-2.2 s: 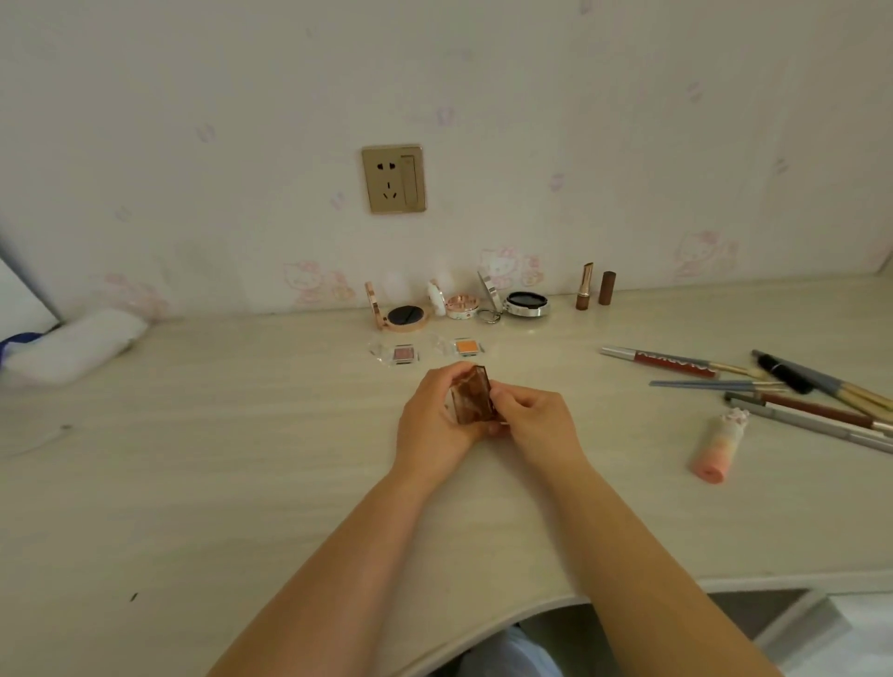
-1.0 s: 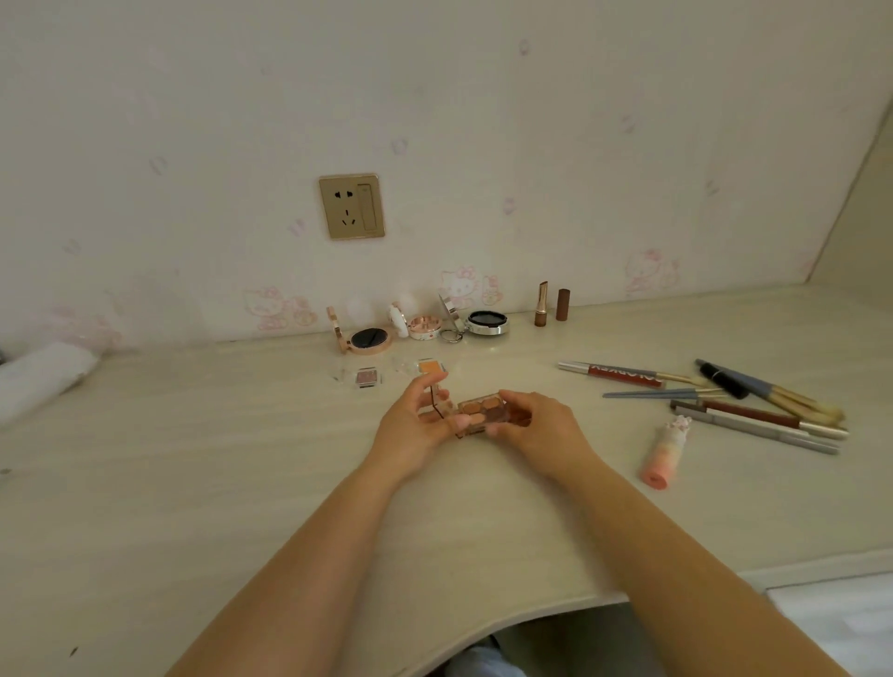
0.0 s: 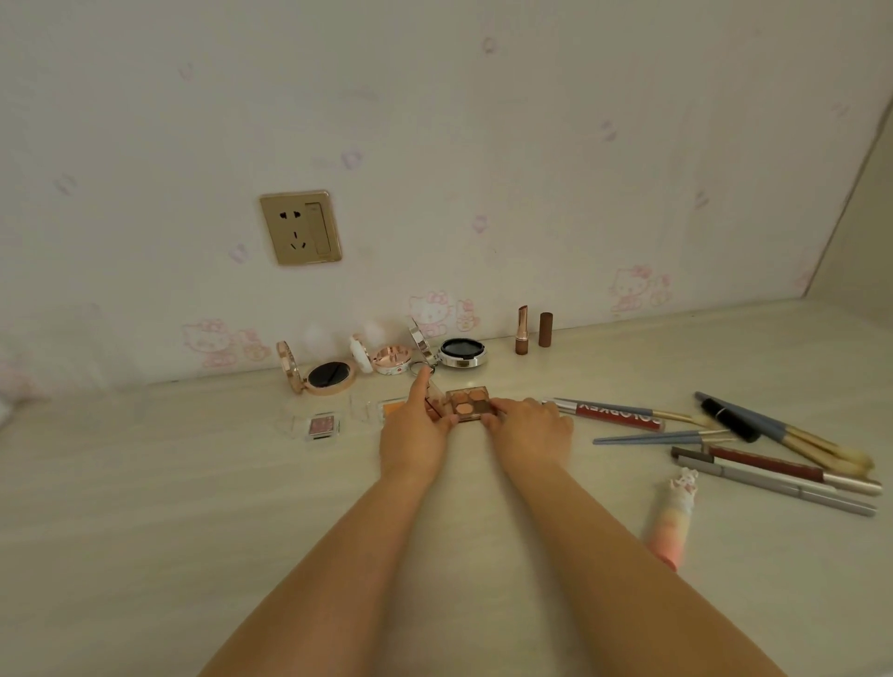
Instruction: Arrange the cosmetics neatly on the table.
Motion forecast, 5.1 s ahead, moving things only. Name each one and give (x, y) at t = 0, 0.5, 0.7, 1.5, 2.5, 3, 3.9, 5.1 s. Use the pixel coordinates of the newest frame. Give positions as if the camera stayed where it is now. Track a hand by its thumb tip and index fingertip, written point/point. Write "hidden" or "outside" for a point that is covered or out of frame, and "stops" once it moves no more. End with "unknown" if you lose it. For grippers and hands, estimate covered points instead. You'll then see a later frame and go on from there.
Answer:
black lipstick: (730, 420) (730, 420) (730, 420) (730, 420) (725, 393) (567, 432) (485, 465) (550, 338)
left hand: (457, 409)/(425, 359) (457, 408)/(422, 358) (458, 404)/(405, 368) (709, 418)/(707, 417) (733, 393)/(716, 381) (554, 424)/(579, 450) (478, 453)/(504, 478) (563, 342)/(558, 346)
right hand: (488, 407)/(492, 398) (489, 408)/(494, 396) (491, 410)/(507, 401) (807, 445)/(777, 434) (742, 386)/(736, 378) (564, 404)/(546, 432) (494, 438)/(473, 441) (582, 341)/(586, 341)

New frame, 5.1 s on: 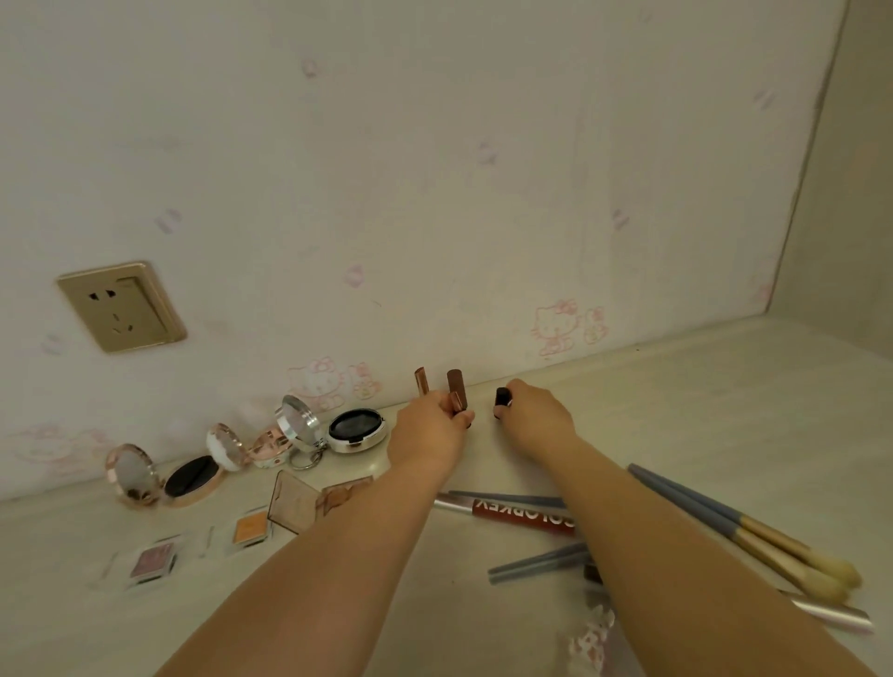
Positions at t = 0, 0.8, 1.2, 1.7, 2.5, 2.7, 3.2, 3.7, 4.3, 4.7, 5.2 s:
pink lip gloss with white decorative cap: (589, 652) (589, 652) (589, 652) outside outside outside outside outside outside outside (117, 645)
left hand: (472, 407)/(464, 414) (466, 420)/(432, 405) (514, 516)/(502, 526) outside outside outside outside outside outside outside/(63, 674) (91, 664)/(81, 646)
right hand: (499, 401)/(509, 397) (490, 416)/(510, 391) (556, 471)/(537, 456) (483, 662)/(494, 619) outside outside outside outside outside/(120, 662) (129, 676)/(138, 633) (151, 632)/(162, 594)

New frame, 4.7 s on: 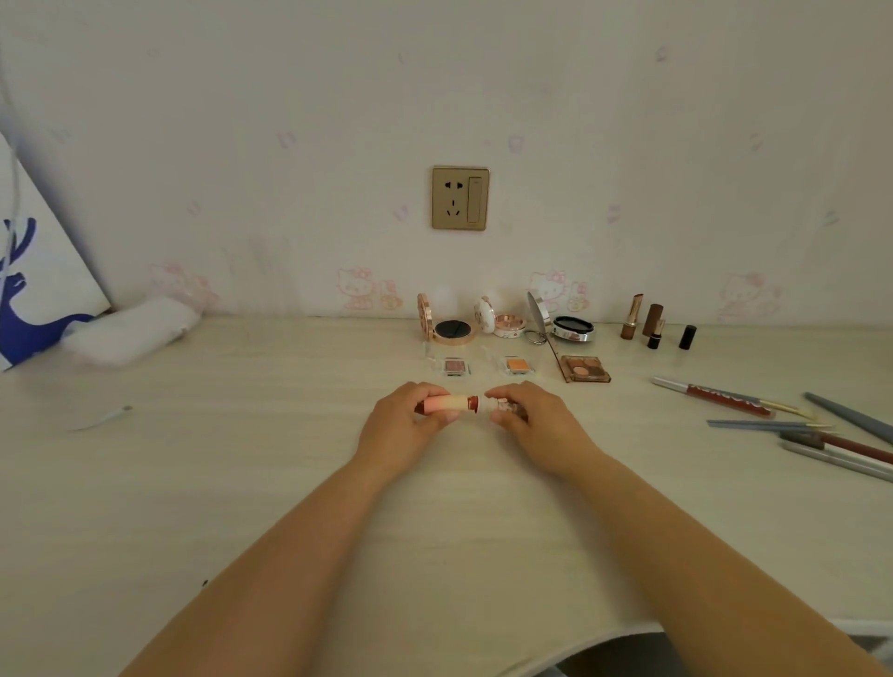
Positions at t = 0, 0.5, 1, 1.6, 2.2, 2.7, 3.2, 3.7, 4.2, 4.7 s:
red Colorkey lip gloss with silver cap: (713, 396) (713, 396) (713, 396) (713, 396) (713, 396) (721, 401) (684, 382) (507, 408) (454, 448) (456, 449)
left hand: (453, 408)/(451, 397) (450, 401)/(440, 392) (446, 398)/(437, 389) (513, 441)/(515, 394) (701, 406)/(716, 386) (708, 388)/(711, 382) (682, 381)/(671, 372) (518, 402)/(509, 402) (451, 450)/(451, 431) (442, 439)/(440, 450)
right hand: (493, 407)/(485, 391) (482, 396)/(478, 381) (485, 398)/(482, 381) (532, 408)/(541, 377) (756, 420)/(746, 404) (765, 428)/(751, 416) (742, 406)/(733, 395) (534, 420)/(524, 423) (470, 445)/(463, 447) (488, 440)/(480, 442)

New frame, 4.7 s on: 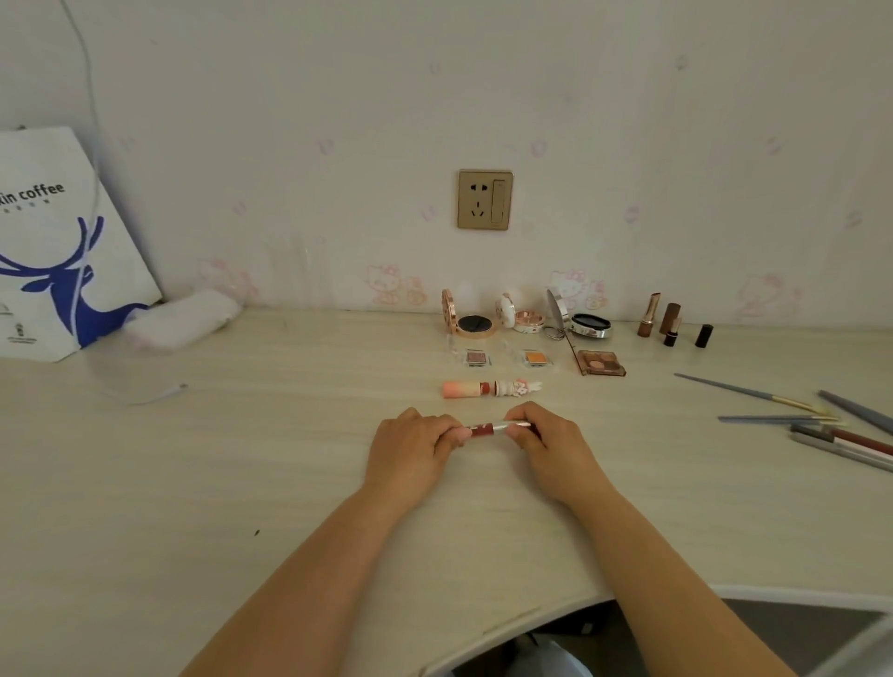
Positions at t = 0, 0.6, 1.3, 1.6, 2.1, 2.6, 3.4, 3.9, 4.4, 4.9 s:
red Colorkey lip gloss with silver cap: (477, 430) (469, 428) (470, 428) (479, 407) (480, 409) stops
left hand: (465, 420)/(462, 432) (467, 426)/(464, 420) (468, 423)/(465, 424) (477, 404)/(479, 397) (467, 405)/(468, 397) (462, 411)/(463, 403) (467, 410)/(466, 399) (669, 437)/(672, 414) outside outside/(890, 422)
right hand: (508, 423)/(500, 425) (495, 425)/(496, 430) (509, 424)/(502, 419) (520, 397)/(511, 395) (521, 402)/(518, 395) (530, 407)/(528, 399) (529, 409)/(523, 397) (758, 421)/(743, 419) outside outside

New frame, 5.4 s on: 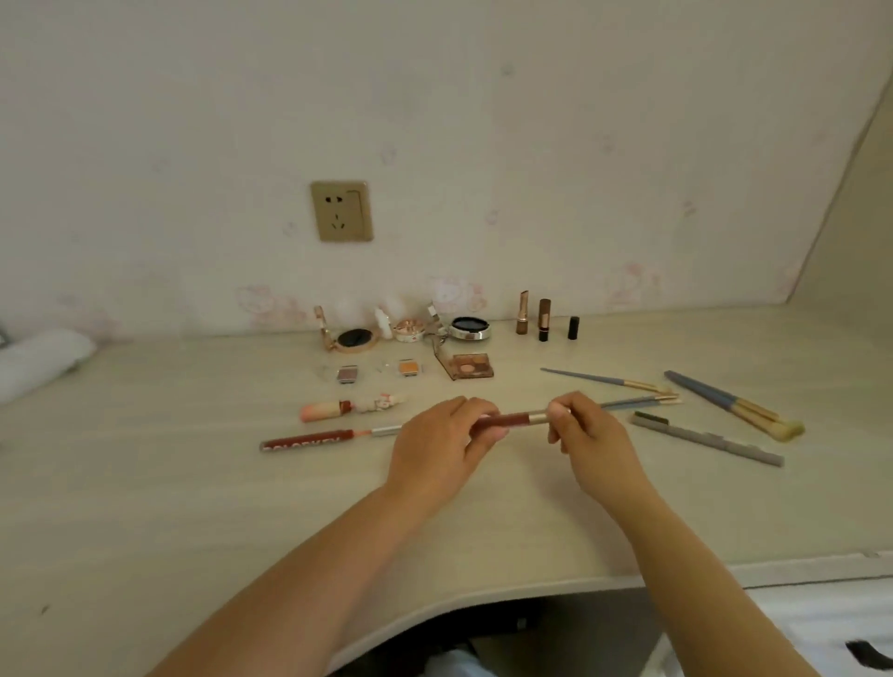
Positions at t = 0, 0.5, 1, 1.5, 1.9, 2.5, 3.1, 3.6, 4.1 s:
dark red lip gloss with gold cap: (508, 420) (336, 446) (339, 456) (332, 447) (329, 451) (324, 450) (324, 448) (326, 456) (323, 459)
left hand: (501, 423)/(493, 410) (302, 453)/(307, 442) (301, 449)/(311, 464) (293, 449)/(304, 434) (295, 452)/(301, 436) (292, 451)/(299, 435) (290, 450)/(297, 436) (292, 457)/(292, 446) (291, 456)/(294, 446)
right hand: (544, 401)/(539, 423) (349, 415)/(341, 438) (357, 422)/(345, 436) (345, 427)/(334, 441) (337, 442)/(335, 447) (342, 442)/(337, 443) (350, 440)/(345, 433) (363, 448)/(364, 437) (364, 447)/(365, 434)

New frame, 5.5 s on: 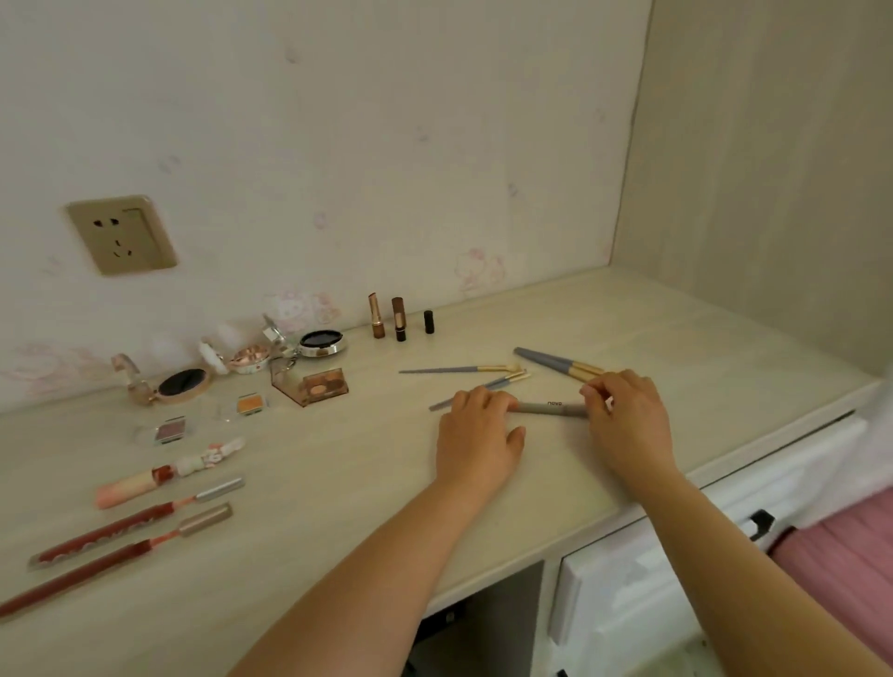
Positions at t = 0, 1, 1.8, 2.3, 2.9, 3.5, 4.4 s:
gray eyebrow pencil: (548, 409) (374, 470) (241, 522) (236, 525) (231, 536) (225, 546) (287, 404)
left hand: (523, 418)/(517, 395) (388, 461)/(384, 450) (268, 498)/(276, 513) (268, 503)/(277, 510) (280, 505)/(279, 510) (253, 513)/(254, 507) (304, 400)/(311, 390)
right hand: (589, 387)/(585, 390) (407, 451)/(401, 455) (302, 479)/(301, 502) (295, 479)/(301, 505) (278, 489)/(306, 515) (294, 507)/(309, 504) (384, 368)/(373, 367)

